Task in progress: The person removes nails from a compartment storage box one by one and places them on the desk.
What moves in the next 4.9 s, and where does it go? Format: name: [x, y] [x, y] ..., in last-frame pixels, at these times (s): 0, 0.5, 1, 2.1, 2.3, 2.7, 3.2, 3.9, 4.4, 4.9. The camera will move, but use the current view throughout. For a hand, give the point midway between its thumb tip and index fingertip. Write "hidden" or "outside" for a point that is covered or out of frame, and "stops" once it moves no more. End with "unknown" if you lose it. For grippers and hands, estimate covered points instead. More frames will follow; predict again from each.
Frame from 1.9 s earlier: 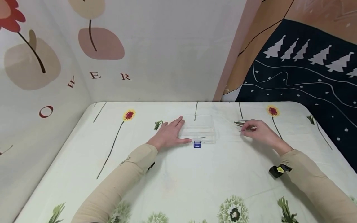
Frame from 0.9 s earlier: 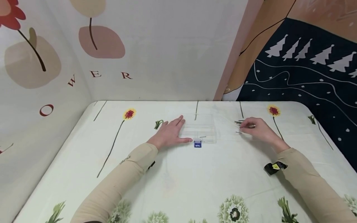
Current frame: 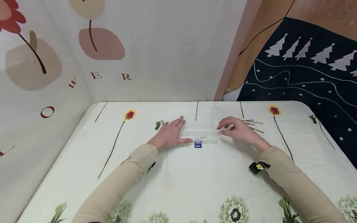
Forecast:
right hand: [215, 131] [208, 135] [208, 139] [208, 143] [208, 143] [210, 143] [210, 143] [210, 141] [210, 141] [212, 139]

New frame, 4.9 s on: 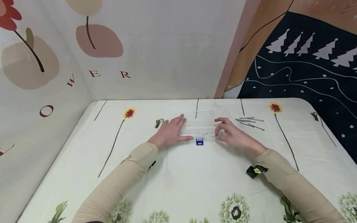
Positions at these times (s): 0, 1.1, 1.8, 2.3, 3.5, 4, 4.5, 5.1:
small metal nail: [213, 136] [236, 131] [244, 131] stops
right hand: [213, 137] [235, 132] [240, 130] [239, 128] [206, 138] [203, 140] stops

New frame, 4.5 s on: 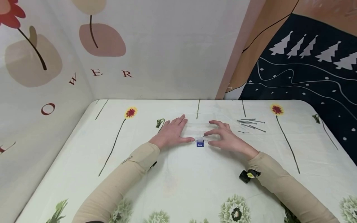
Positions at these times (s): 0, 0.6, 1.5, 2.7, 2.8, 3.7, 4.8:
small metal nail: [203, 136] [203, 136] [202, 137] [207, 134] [208, 134] [229, 131] [246, 131]
right hand: [202, 140] [202, 140] [199, 139] [205, 133] [206, 133] [229, 131] [243, 129]

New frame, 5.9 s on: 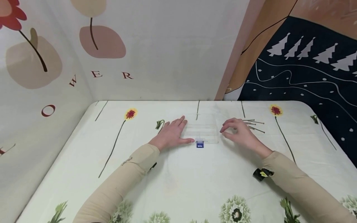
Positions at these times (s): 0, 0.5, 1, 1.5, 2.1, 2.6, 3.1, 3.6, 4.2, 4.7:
small metal nail: hidden hidden hidden hidden hidden hidden [207, 139] [211, 137] [219, 134] [229, 131]
right hand: [218, 133] [209, 140] [205, 143] [204, 144] [203, 143] [203, 142] [203, 140] [208, 138] [217, 135] [227, 132]

